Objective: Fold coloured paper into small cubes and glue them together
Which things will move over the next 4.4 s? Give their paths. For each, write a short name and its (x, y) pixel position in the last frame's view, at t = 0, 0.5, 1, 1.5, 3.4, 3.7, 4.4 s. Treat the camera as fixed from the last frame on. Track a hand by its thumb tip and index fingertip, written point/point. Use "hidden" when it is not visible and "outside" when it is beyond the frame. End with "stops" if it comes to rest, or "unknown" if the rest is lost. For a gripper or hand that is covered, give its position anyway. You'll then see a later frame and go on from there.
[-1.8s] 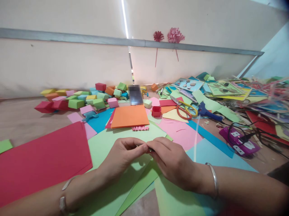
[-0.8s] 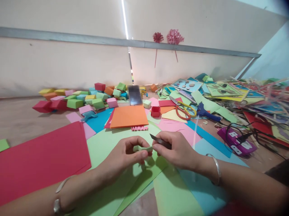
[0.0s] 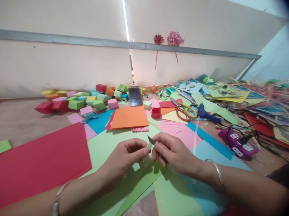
blue hot glue gun: (206, 114) (206, 114) (206, 114) (206, 114) (206, 114) (205, 106) hidden
slim metal craft knife: (153, 141) (152, 143) (152, 145) (171, 148) (182, 123) stops
small light green paper strip: (149, 146) (149, 146) (150, 149) (145, 148) (151, 157) (148, 151) (142, 136)
left hand: (152, 146)/(147, 151) (153, 148)/(149, 152) (153, 151)/(150, 155) (151, 153)/(148, 152) unknown
right hand: (154, 145)/(152, 146) (154, 147)/(151, 145) (156, 147)/(151, 151) (152, 149)/(147, 145) (153, 150)/(147, 149) (198, 115)/(197, 110) unknown

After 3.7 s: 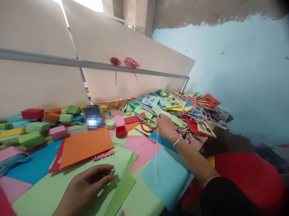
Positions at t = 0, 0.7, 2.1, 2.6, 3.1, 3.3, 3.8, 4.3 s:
blue hot glue gun: (161, 117) hidden (136, 166) (134, 170) (135, 168) (143, 152) (154, 120) (155, 126)
small light green paper strip: (114, 175) (105, 163) (108, 166) (109, 168) (110, 168) (110, 168) (107, 164) (104, 161)
left hand: (115, 173)/(113, 171) (108, 166)/(110, 158) (103, 169)/(111, 162) (103, 169)/(112, 163) (104, 169)/(113, 164) (104, 170)/(113, 164) (103, 167)/(110, 160) (100, 164)/(108, 155)

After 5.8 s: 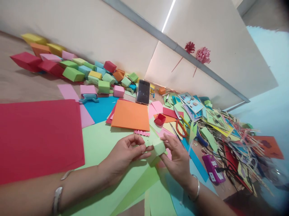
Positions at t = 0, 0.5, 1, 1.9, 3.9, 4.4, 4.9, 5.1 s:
small light green paper strip: (149, 143) (151, 146) (150, 147) (151, 149) (146, 150) (144, 150) (147, 152) (148, 153)
light green paper cube: (158, 147) (159, 147) (164, 148) (155, 156) (163, 154) (162, 153) (164, 153) (163, 155)
left hand: (151, 144)/(142, 145) (154, 148)/(145, 146) (155, 148)/(149, 145) (151, 150)/(153, 153) unknown
right hand: (162, 151)/(163, 135) (159, 151)/(163, 152) (164, 151)/(160, 152) (163, 162)/(159, 156) (157, 157)/(154, 155) (157, 156)/(154, 155) (162, 157)/(156, 156) (162, 159)/(155, 159)

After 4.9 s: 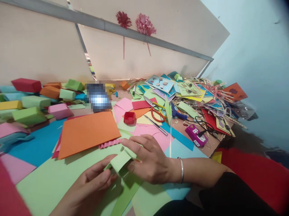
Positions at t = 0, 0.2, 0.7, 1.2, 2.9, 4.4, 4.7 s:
blue hot glue gun: (178, 113) (178, 113) (178, 113) (178, 113) (200, 98) (142, 150) (203, 86)
light green paper cube: (121, 162) (121, 164) (125, 165) (124, 182) stops
pink accordion-folded paper strip: (110, 143) (110, 143) (110, 143) (110, 143) (109, 152) (100, 147) (102, 147)
right hand: (129, 162)/(126, 162) (130, 164)/(124, 167) (133, 167)/(123, 156) (135, 158)/(123, 151) (192, 108)/(189, 110) (148, 159)/(149, 157) (189, 96)/(188, 104)

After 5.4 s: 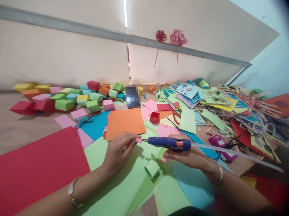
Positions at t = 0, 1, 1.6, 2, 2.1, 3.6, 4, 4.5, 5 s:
blue hot glue gun: (169, 143) (168, 146) (168, 146) (168, 145) (172, 140) (197, 115) stops
pink accordion-folded paper strip: (139, 140) (140, 143) (140, 142) (139, 142) (141, 142) (139, 139) (140, 139) (143, 144) hidden
open red paper cube: (155, 117) (155, 117) (155, 117) (155, 117) (155, 117) (156, 118) (149, 133) (144, 142) (141, 148)
left hand: (137, 138)/(140, 140) (138, 140)/(141, 141) (138, 140)/(141, 141) (137, 140)/(141, 141) (137, 140)/(141, 141) (138, 139)/(139, 138) (139, 140)/(140, 141) (140, 141)/(140, 145) (139, 142)/(140, 146)
right hand: (162, 152)/(168, 151) (165, 149)/(175, 154) (165, 149)/(175, 154) (166, 147)/(177, 152) (168, 141)/(178, 147) (155, 125)/(157, 115) (156, 135)/(148, 132) (149, 147)/(140, 137) (145, 153)/(139, 142)

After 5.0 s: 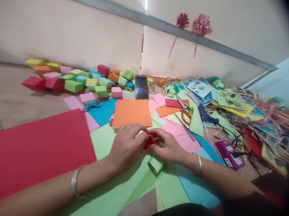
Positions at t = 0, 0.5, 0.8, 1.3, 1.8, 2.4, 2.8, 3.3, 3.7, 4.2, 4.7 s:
pink accordion-folded paper strip: hidden hidden hidden hidden hidden hidden hidden (149, 150) (151, 154) (154, 143) (156, 139)
open red paper cube: (149, 142) (149, 141) (149, 140) (150, 140) (150, 142) (149, 143) (150, 142) (151, 143) (152, 143) (152, 141) (153, 137)
left hand: (146, 135)/(146, 140) (144, 136)/(149, 135) (144, 134)/(146, 138) (146, 137)/(146, 143) (147, 139)/(146, 144) (143, 139)/(145, 143) (143, 140)/(146, 147) (145, 141)/(147, 147) (149, 146)/(151, 150) (139, 134)/(142, 128) (141, 131)/(144, 128)
right hand: (150, 147)/(145, 135) (153, 144)/(146, 136) (152, 143)/(145, 136) (151, 142)/(143, 136) (151, 142)/(144, 136) (152, 144)/(143, 136) (151, 144)/(144, 137) (151, 144)/(144, 139) (151, 145)/(145, 138) (153, 142)/(148, 128) (153, 140)/(151, 124)

